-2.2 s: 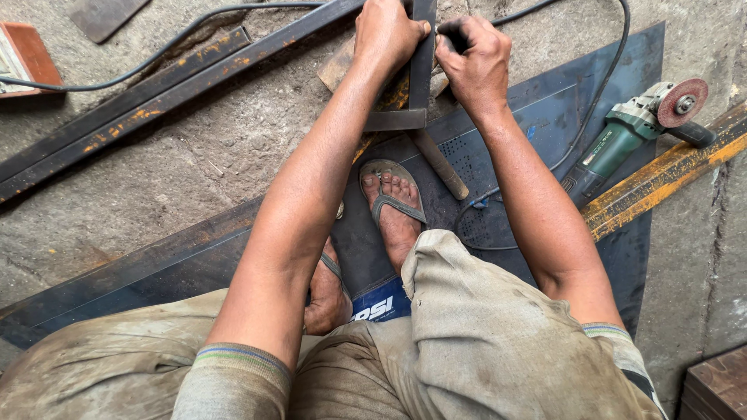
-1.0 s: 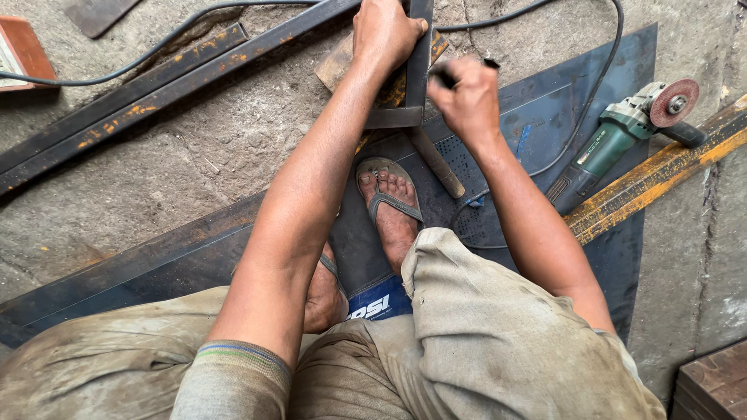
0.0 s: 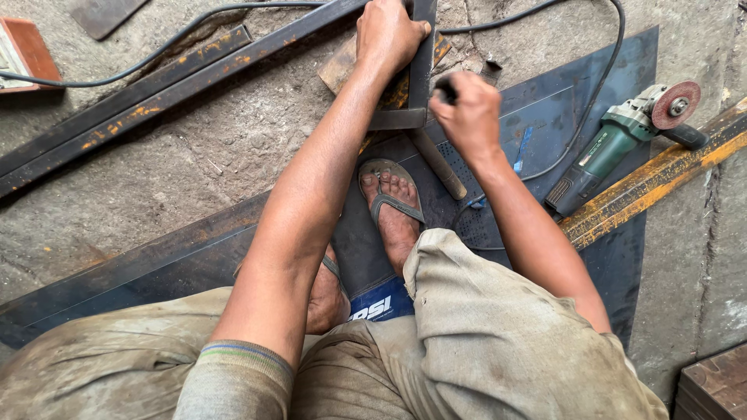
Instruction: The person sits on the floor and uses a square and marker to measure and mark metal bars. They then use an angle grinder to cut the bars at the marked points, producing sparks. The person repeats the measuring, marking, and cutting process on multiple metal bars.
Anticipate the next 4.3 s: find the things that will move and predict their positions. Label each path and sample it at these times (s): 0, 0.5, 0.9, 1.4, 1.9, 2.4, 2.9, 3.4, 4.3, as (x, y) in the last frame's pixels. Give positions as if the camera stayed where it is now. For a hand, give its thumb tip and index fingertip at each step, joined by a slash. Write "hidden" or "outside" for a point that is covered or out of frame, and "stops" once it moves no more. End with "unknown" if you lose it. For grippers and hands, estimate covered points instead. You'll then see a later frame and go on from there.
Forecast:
steel try square: (420, 68) (419, 83) (562, 63) outside stops
small white chalk marker: (424, 85) (416, 103) (562, 81) (590, 39) (590, 39) (590, 39) (590, 39) (590, 39) hidden
short rusty yellow metal bar: (369, 138) (369, 138) (342, 163) (352, 166) (353, 164) (314, 149) stops
green angle grinder: (614, 144) (614, 144) (614, 144) (614, 144) (614, 144) (614, 144) (614, 144) (615, 103) (559, 74)
left hand: (427, 24)/(405, 13) (435, 39)/(416, 16) (378, 148)/(341, 122) (373, 170)/(342, 158) (380, 163)/(346, 148) (305, 230)/(275, 194) outside outside (514, 243)/(504, 170)
right hand: (439, 86)/(444, 84) (427, 110)/(434, 101) (573, 96)/(582, 90) (430, 174)/(456, 158) (434, 164)/(455, 162) (456, 178)/(472, 172) (494, 161)/(513, 160) (595, 174)/(624, 184) (543, 179)/(546, 140)

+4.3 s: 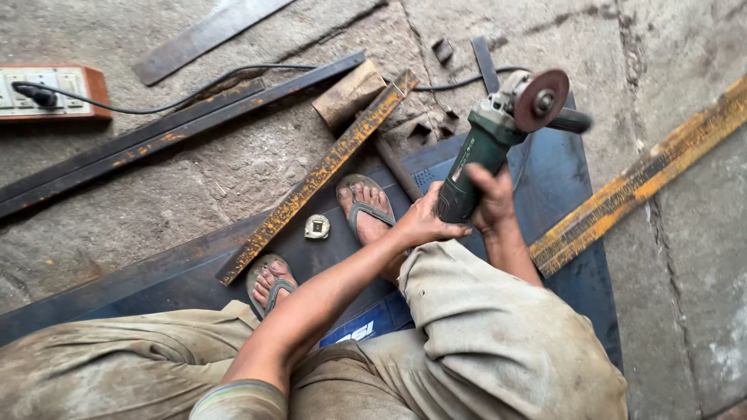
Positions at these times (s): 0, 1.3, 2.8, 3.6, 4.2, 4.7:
short rusty yellow metal bar: (319, 177) (322, 168) (331, 160) stops
green angle grinder: (488, 145) (511, 164) (479, 151) (482, 147) (491, 137) (492, 134)
left hand: (468, 236)/(452, 187) (344, 162)/(319, 152) (352, 160)/(327, 149) stops
right hand: (471, 169)/(470, 149) (464, 165)/(483, 147) (416, 137)/(442, 113) (415, 133)/(440, 113) (411, 129)/(436, 107) (416, 124)/(444, 101)

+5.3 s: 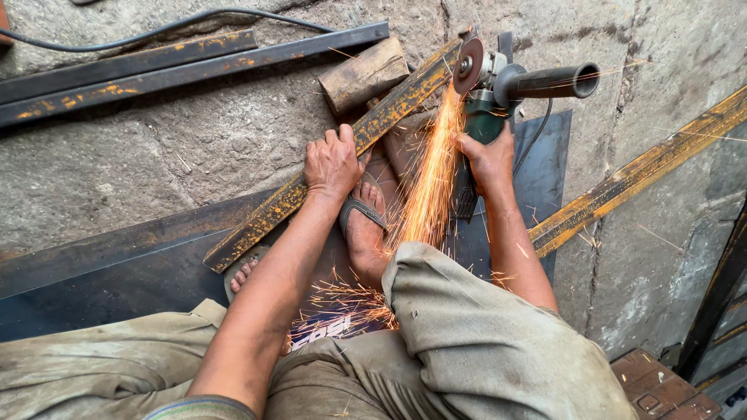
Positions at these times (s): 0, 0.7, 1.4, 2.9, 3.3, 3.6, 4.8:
short rusty yellow metal bar: (338, 153) (336, 154) (337, 153) (337, 150) (341, 152) (317, 156) (311, 140)
green angle grinder: (482, 124) (480, 120) (486, 112) (497, 112) (491, 139) (491, 159) (515, 180)
left hand: (368, 155)/(343, 139) (368, 155)/(343, 139) (368, 154)/(343, 139) (366, 153)/(343, 138) (350, 151)/(343, 127) (328, 163)/(327, 126) (456, 243)/(466, 235)
right hand: (458, 137)/(490, 115) (455, 133)/(487, 110) (460, 122)/(484, 101) (474, 122)/(497, 101) (472, 149)/(496, 125) (474, 171)/(493, 148) (512, 188)/(497, 183)

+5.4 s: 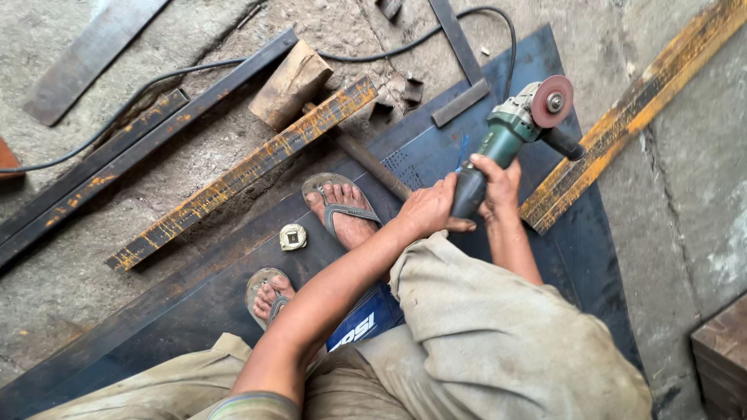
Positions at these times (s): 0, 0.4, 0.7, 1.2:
green angle grinder: (502, 142) (540, 107) (535, 104) (543, 96)
small round tape measure: (293, 237) (293, 237) (303, 211) (291, 228)
left hand: (467, 224)/(451, 178) (355, 197)/(350, 177) (322, 214)/(316, 193) (295, 234)/(287, 217)
right hand: (477, 154)/(493, 141) (519, 118)/(536, 113) (515, 111)/(539, 107) (479, 37)/(487, 30)

